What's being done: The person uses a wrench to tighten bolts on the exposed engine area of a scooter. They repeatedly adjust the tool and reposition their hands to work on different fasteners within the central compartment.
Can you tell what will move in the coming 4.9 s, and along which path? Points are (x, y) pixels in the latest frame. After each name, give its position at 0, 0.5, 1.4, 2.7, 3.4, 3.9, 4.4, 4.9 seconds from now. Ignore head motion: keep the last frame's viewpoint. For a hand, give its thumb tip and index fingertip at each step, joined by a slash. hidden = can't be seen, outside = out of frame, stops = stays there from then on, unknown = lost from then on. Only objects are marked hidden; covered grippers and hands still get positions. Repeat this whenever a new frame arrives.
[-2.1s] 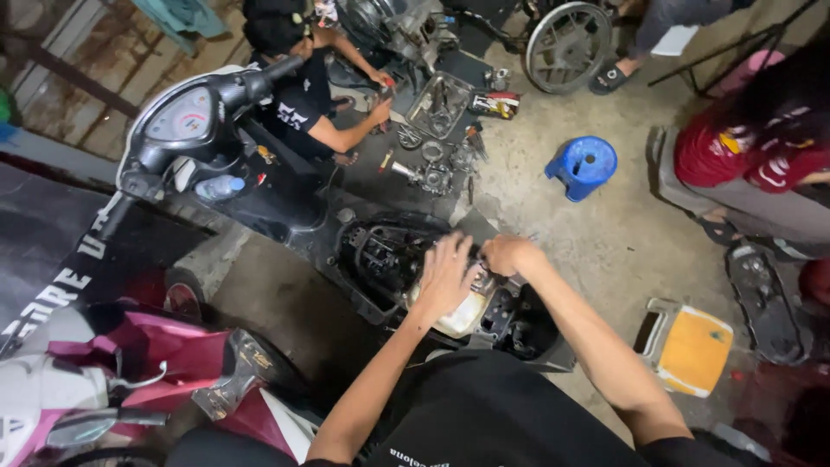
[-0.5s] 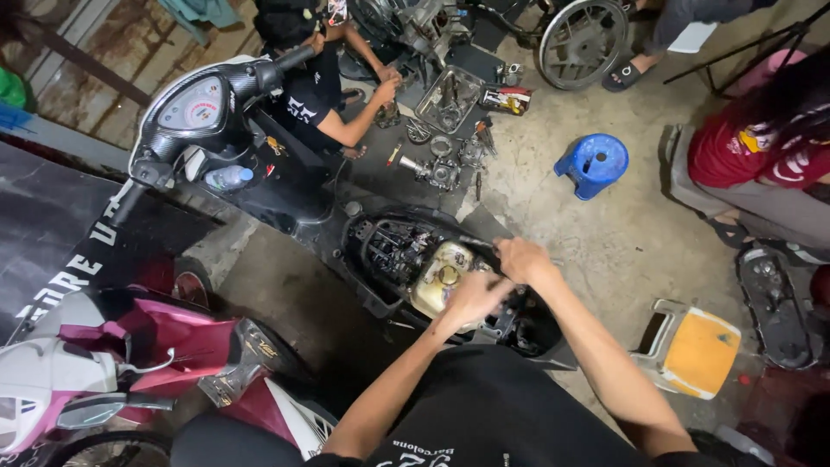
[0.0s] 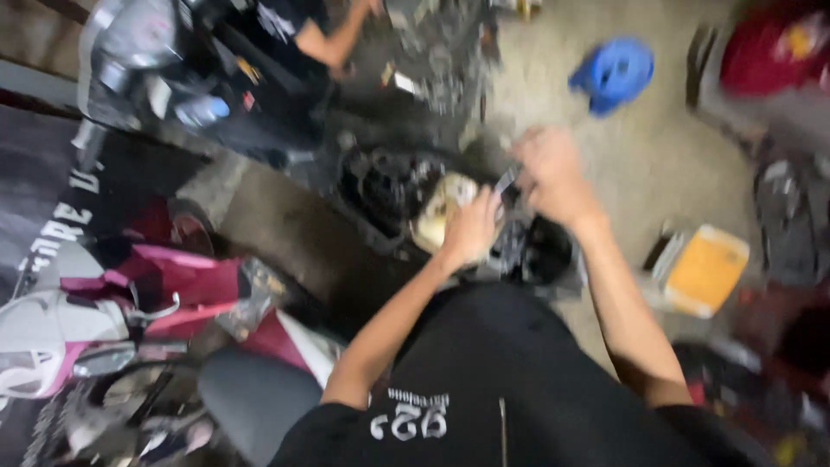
metal T-handle socket wrench: (506, 182) (458, 172) (419, 212) (467, 247) (564, 238) (543, 221) stops
left hand: (497, 200)/(493, 189) (462, 194)/(463, 215) (418, 233)/(423, 253) (455, 254)/(453, 272) (510, 216)/(503, 246) (538, 156)/(534, 177) (531, 166)/(519, 180) (523, 170)/(514, 185)
right hand: (533, 183)/(522, 160) (514, 221)/(516, 219) (504, 224)/(513, 221) (516, 223)/(508, 227) (558, 224)/(557, 242) (547, 225)/(553, 222) (550, 230)/(552, 256) (554, 228)/(548, 247)

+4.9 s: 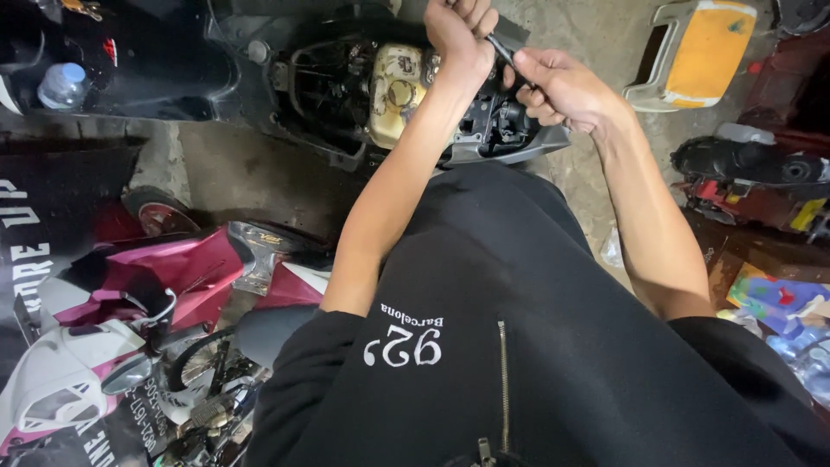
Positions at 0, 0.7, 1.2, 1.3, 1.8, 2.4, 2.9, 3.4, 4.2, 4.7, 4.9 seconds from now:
metal T-handle socket wrench: (498, 48) (500, 51) (498, 50) (497, 48) (493, 51) (498, 49) (497, 52) (495, 51) (457, 48) (455, 52) (467, 54)
left hand: outside/(451, 12) outside/(453, 12) outside/(451, 13) outside/(452, 12) outside/(449, 12) outside/(456, 9) outside/(456, 11) outside/(456, 12) outside/(412, 22) outside/(406, 16) (395, 2)/(414, 16)
right hand: (514, 53)/(512, 82) (515, 59)/(505, 84) (513, 58)/(502, 84) (512, 58)/(502, 84) (511, 59)/(499, 83) (515, 60)/(503, 85) (515, 60)/(503, 86) (514, 63)/(499, 88) (471, 60)/(476, 84) (470, 103)/(474, 99) (480, 99)/(478, 99)

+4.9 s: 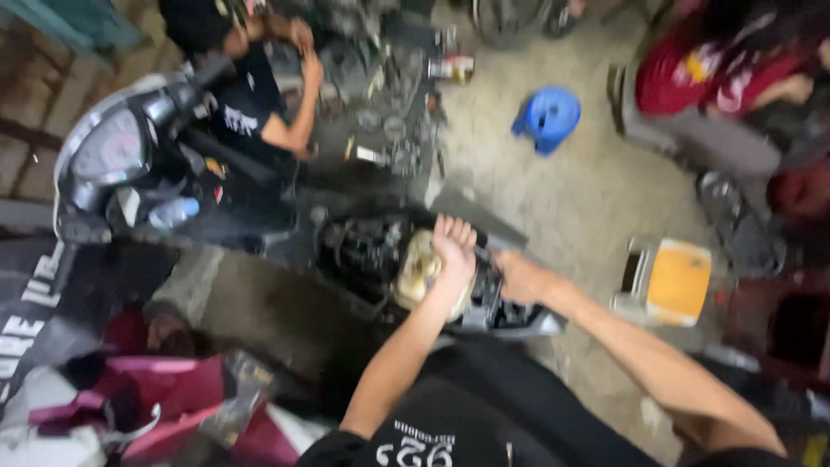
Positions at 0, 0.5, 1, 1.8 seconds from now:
metal T-handle socket wrench: (484, 254) (485, 261) (462, 255) (495, 241)
left hand: (438, 215)/(449, 225) (437, 219)/(446, 238) (432, 264)/(444, 258) (477, 279)/(479, 286)
right hand: (491, 286)/(490, 286) (506, 294)/(506, 287) (498, 238)/(496, 240) (478, 253)/(483, 244)

